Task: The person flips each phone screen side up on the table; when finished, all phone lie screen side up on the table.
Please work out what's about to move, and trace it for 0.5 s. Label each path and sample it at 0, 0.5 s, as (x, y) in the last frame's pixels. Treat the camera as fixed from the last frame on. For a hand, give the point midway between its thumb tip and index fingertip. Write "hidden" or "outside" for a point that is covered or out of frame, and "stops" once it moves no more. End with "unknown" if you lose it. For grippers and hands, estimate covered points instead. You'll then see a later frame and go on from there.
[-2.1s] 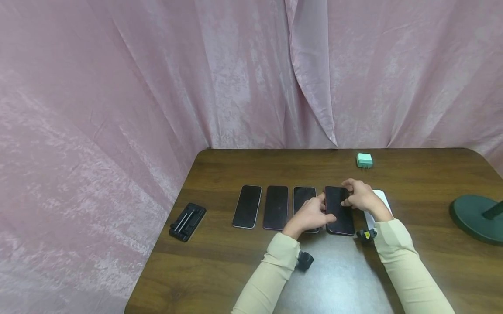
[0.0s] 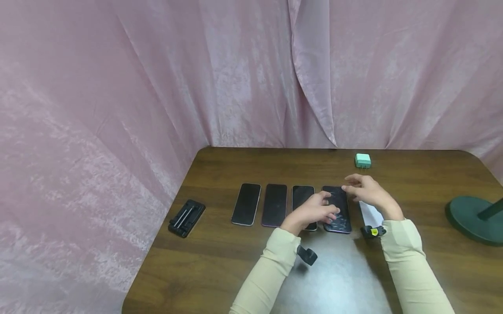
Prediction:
left hand: (332, 203) (349, 204)
right hand: (340, 184) (361, 179)

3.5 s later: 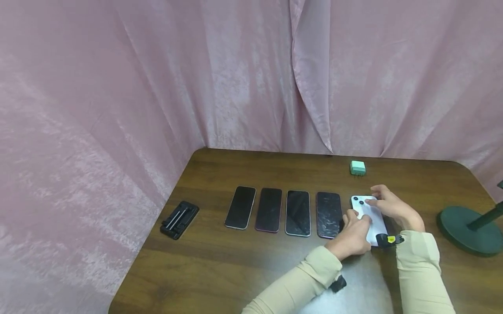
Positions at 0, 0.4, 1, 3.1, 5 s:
pale blue phone: (370, 220) (370, 217) (368, 214) (362, 218) (357, 219)
left hand: (364, 235) (364, 236) (368, 223) (351, 214) (362, 220)
right hand: (367, 195) (369, 191) (366, 190) (358, 203) (362, 204)

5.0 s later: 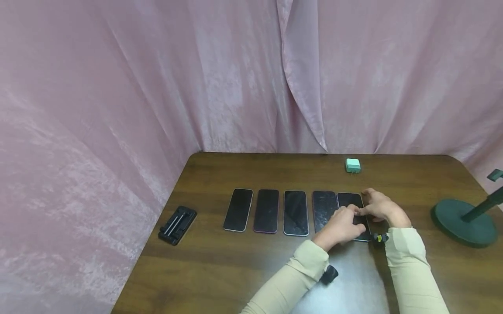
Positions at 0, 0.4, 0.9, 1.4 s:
left hand: (358, 217) (361, 221) (358, 217) (332, 204)
right hand: (358, 201) (358, 202) (359, 201) (356, 187)

